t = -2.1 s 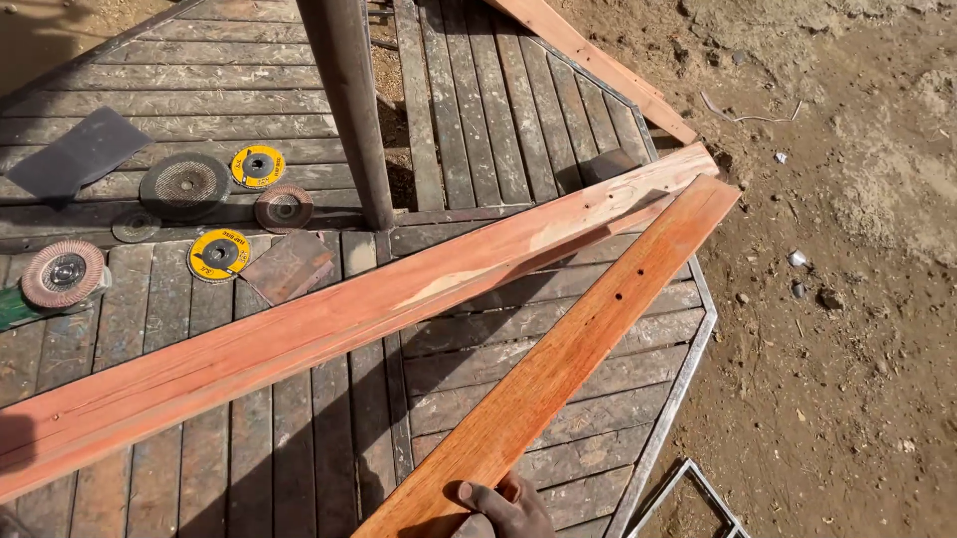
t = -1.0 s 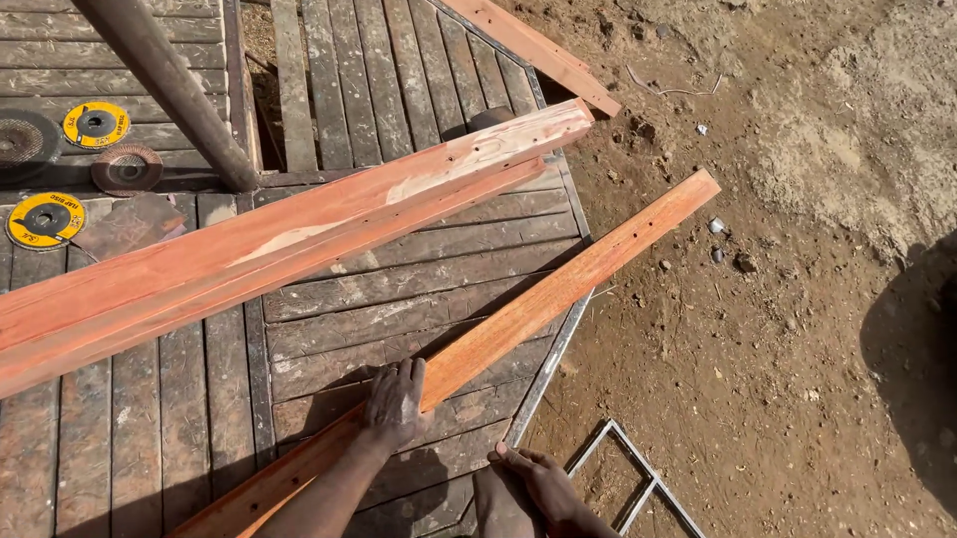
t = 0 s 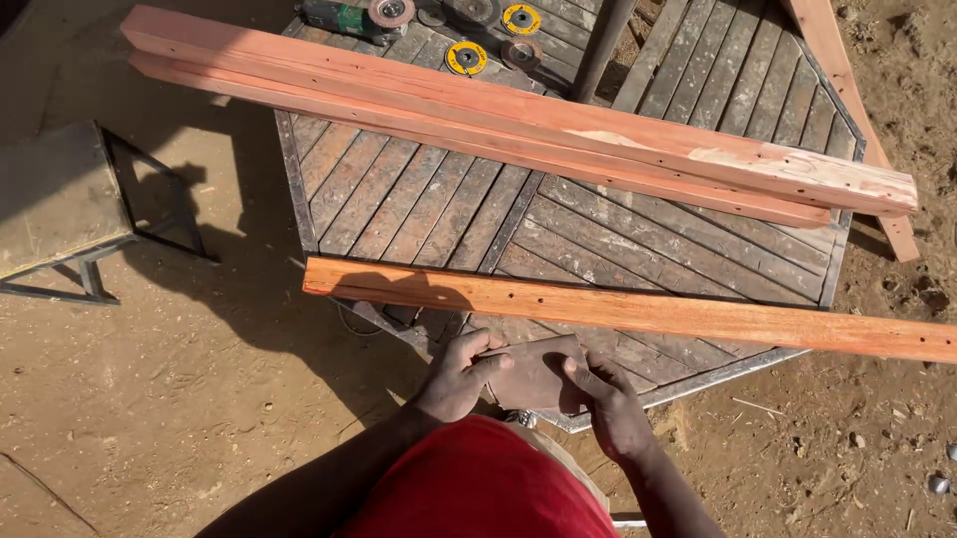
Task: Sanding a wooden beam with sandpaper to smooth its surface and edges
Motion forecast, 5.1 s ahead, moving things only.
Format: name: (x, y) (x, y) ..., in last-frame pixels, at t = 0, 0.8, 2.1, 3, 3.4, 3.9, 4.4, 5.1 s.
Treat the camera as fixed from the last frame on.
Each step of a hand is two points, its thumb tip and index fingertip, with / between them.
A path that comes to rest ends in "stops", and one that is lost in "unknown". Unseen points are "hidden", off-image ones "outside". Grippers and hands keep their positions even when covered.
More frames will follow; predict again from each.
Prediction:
long orange wooden beam: (643, 312) (643, 312) (517, 278) (547, 298) (549, 285) (543, 287) (528, 274) (558, 302)
folded brown and purple sandpaper: (535, 375) (353, 435) (472, 309) (545, 284) (506, 277) (478, 253) (521, 269) (437, 284)
left hand: (510, 361)/(514, 358) (329, 414)/(332, 400) (293, 231)/(283, 262) (326, 250)/(317, 276) (321, 239)/(308, 266) (313, 238)/(307, 272) (313, 232)/(311, 264) (314, 246)/(307, 272)
right hand: (565, 366)/(579, 389) (365, 417)/(371, 445) (479, 290)/(488, 294) (515, 302)/(522, 284) (486, 303)/(487, 270) (458, 264)/(458, 248) (494, 284)/(501, 267) (419, 305)/(439, 278)

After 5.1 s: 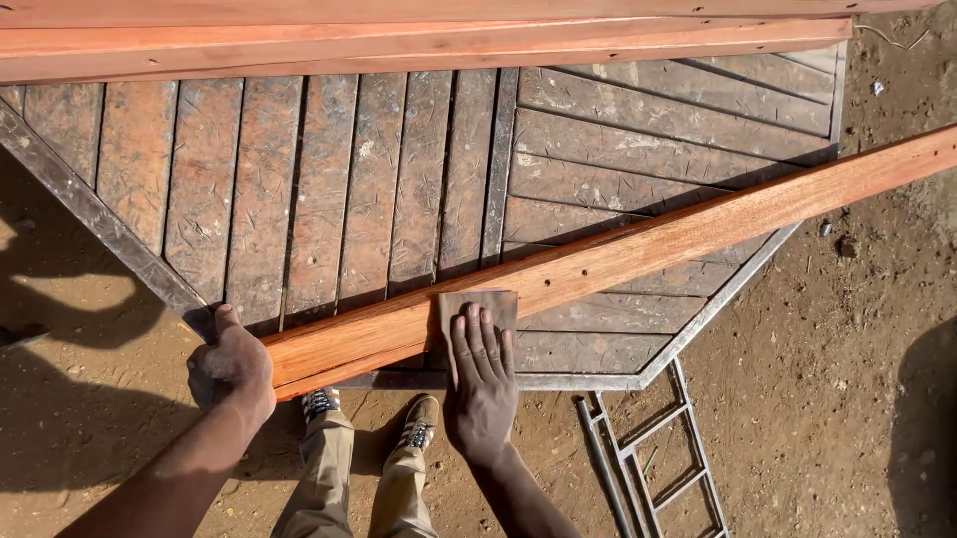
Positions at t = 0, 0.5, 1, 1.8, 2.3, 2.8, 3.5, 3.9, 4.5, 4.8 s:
long orange wooden beam: (613, 260) (630, 258) (618, 238) (631, 248) (587, 269) (564, 267) (563, 266) (530, 296) (525, 284) (516, 278)
folded brown and purple sandpaper: (478, 321) (539, 297) (610, 243) (328, 340) (318, 374) (368, 344) (404, 328) (331, 369) (213, 399) (341, 361)
left hand: (223, 303)/(235, 341) (195, 333)/(199, 343) (198, 302)/(194, 342) (200, 303)/(201, 340) (219, 302)/(240, 341) (214, 301)/(233, 338) (215, 303)/(231, 344) (235, 345)/(185, 320) (248, 420)/(249, 371) (349, 387)/(356, 344)
right hand: (467, 362)/(477, 313) (558, 320)/(546, 282) (628, 268)/(620, 237) (348, 388)/(320, 330) (303, 420)/(302, 373) (371, 391)/(368, 348) (382, 376)/(388, 332) (434, 304)/(450, 268) (524, 203)/(535, 210) (519, 203)/(532, 211)

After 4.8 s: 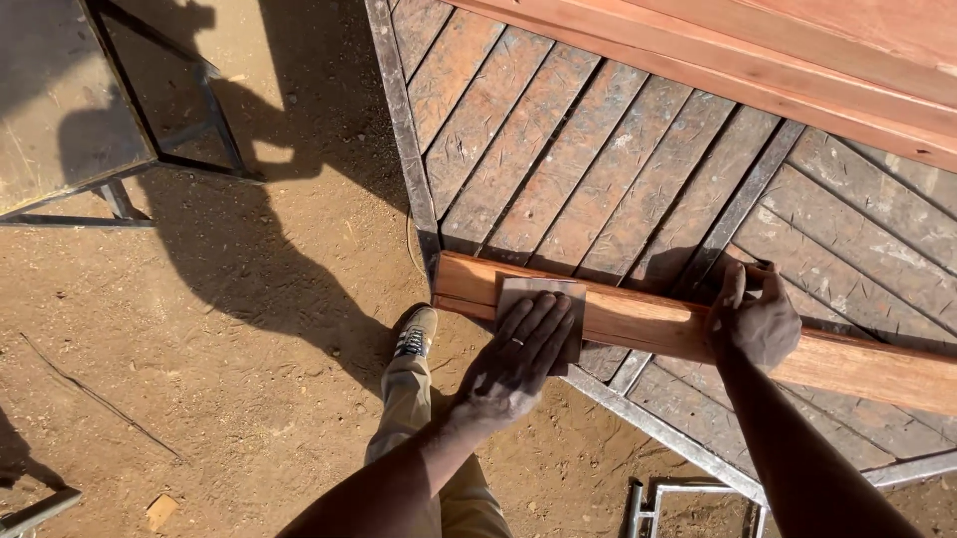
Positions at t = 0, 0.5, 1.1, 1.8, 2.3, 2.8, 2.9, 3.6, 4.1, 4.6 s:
long orange wooden beam: (703, 332) (711, 337) (711, 337) (707, 339) (696, 340) (675, 338) (675, 339) (727, 339) (614, 326) (612, 322)
folded brown and purple sandpaper: (540, 318) (563, 307) (560, 301) (487, 317) (432, 302) (561, 399) (548, 388) (463, 402) (460, 360) (438, 309)
left hand: (530, 345)/(558, 311) (569, 342)/(586, 303) (585, 321)/(581, 282) (484, 340)/(519, 310) (454, 339)/(430, 301) (537, 391)/(539, 391) (526, 372)/(512, 383) (486, 391)/(470, 366) (573, 301)/(587, 258) (571, 300)/(583, 267)
right hand: (741, 264)/(745, 279) (741, 268)/(742, 284) (738, 270)/(742, 281) (739, 265)/(740, 284) (744, 267)/(745, 286) (739, 263)/(748, 293) (737, 259)/(742, 286) (456, 411)/(457, 399) (466, 360)/(462, 363) (454, 306)/(435, 315)

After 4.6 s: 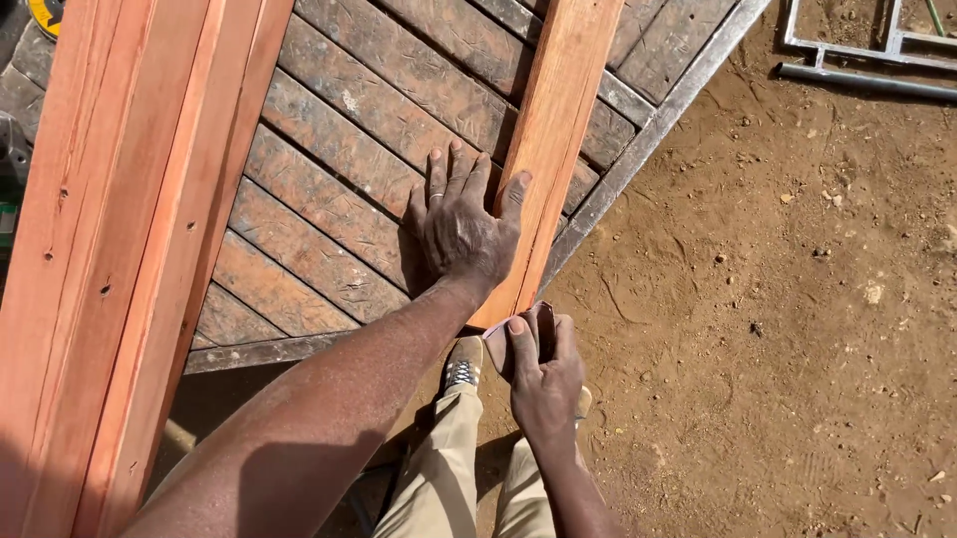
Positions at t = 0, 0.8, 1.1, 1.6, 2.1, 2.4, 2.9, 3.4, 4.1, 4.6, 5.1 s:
long orange wooden beam: (553, 127) (551, 108) (553, 122) (559, 121) (575, 65) outside outside outside outside outside outside
folded brown and purple sandpaper: (519, 338) (525, 334) (522, 351) (533, 302) (571, 283) (645, 325) outside outside outside outside outside
left hand: (522, 178)/(486, 157) (520, 175)/(497, 161) (526, 175)/(494, 167) (516, 173)/(499, 166) (515, 171)/(502, 168) (572, 221)/(509, 138) (568, 177)/(489, 110) (618, 19)/outside (578, 82)/(505, 43) (583, 54)/(500, 21) (616, 12)/outside
right hand: (516, 322)/(526, 340) (519, 314)/(530, 324) (513, 319)/(527, 340) (515, 296)/(539, 317) (547, 248)/(584, 258) (647, 299)/(637, 308) outside outside outside outside outside

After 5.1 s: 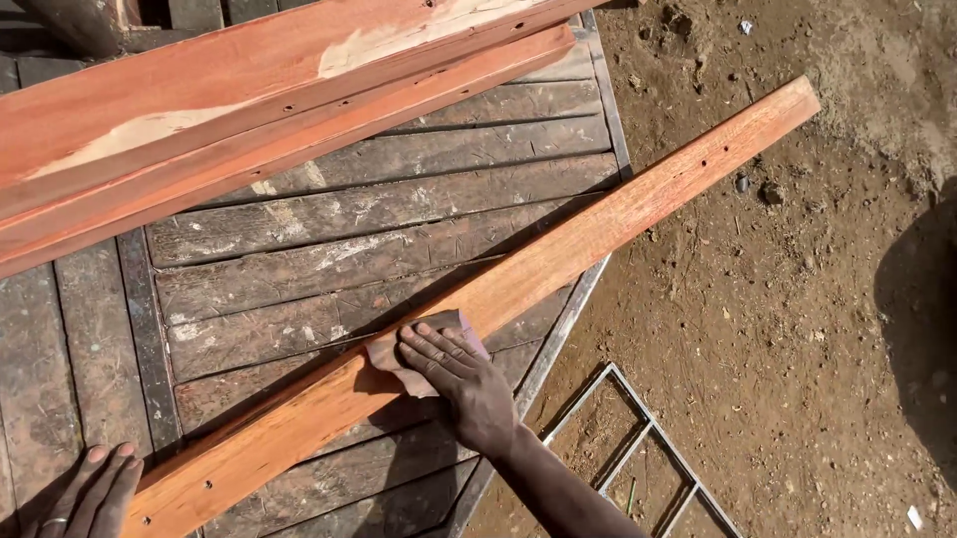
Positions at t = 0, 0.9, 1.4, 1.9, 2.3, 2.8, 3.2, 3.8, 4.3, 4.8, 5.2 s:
long orange wooden beam: (478, 306) (360, 381) (292, 411) (366, 363) (423, 344) (456, 308) (418, 345) (367, 393) (380, 375) (402, 370) (421, 361)
folded brown and purple sandpaper: (423, 351) (186, 469) (188, 459) (298, 419) (254, 483) (448, 350) (567, 266) (373, 407) (373, 381) (439, 353) (438, 395)
left hand: outside/(148, 453) outside/(107, 464) outside/(18, 474) outside/(116, 460) outside/(134, 449) outside/(128, 453) (405, 402)/(367, 319) (229, 513)/(201, 451) (227, 481)/(224, 438) (239, 460)/(232, 435) (220, 449)/(228, 439)
right hand: (448, 373)/(422, 329) (192, 491)/(157, 456) (232, 480)/(180, 444) (311, 472)/(312, 410) (277, 511)/(268, 461) (453, 406)/(440, 347) (551, 288)/(556, 253) (385, 431)/(382, 384) (409, 396)/(390, 351) (462, 371)/(448, 336) (456, 413)/(442, 368)

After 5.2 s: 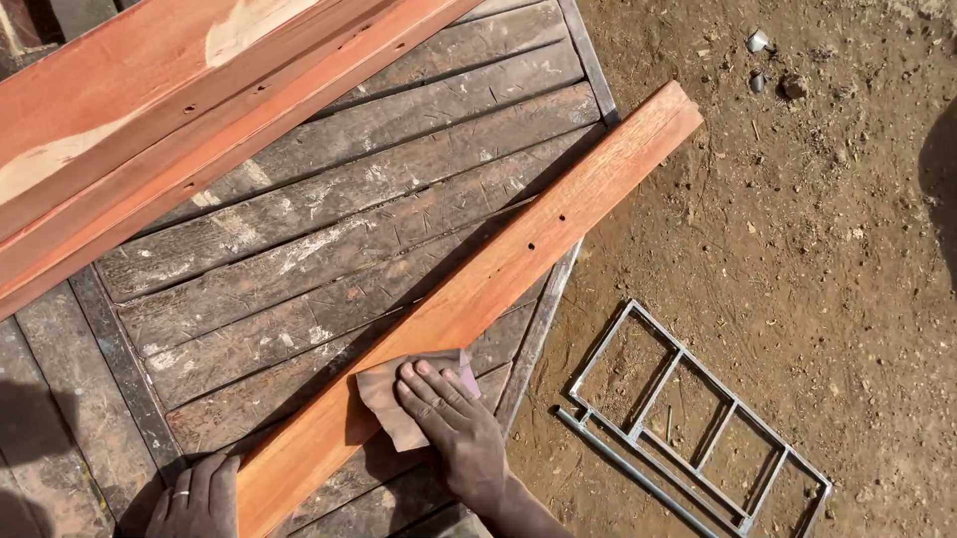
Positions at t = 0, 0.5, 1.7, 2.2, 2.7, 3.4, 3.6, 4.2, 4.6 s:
long orange wooden beam: (411, 347) (402, 345) (460, 313) (510, 258) (508, 253) (506, 262) (504, 262) (488, 278) (473, 294)
folded brown and purple sandpaper: (414, 395) (393, 411) (552, 198) (554, 235) (658, 119) (604, 197) (686, 84) (606, 129) (725, 154)
left hand: (222, 473)/(227, 462) (278, 519)/(225, 464) (481, 349)/(430, 254) (520, 307)/(447, 226) (517, 310)/(447, 235) (517, 310)/(447, 242) (513, 314)/(447, 246) stops
right hand: (436, 410)/(415, 365) (413, 417)/(399, 386) (550, 242)/(533, 195) (579, 237)/(563, 200) (664, 171)/(650, 121) (631, 208)/(608, 177) (642, 149)/(626, 106) (627, 170)/(605, 135) (749, 160)/(734, 163)

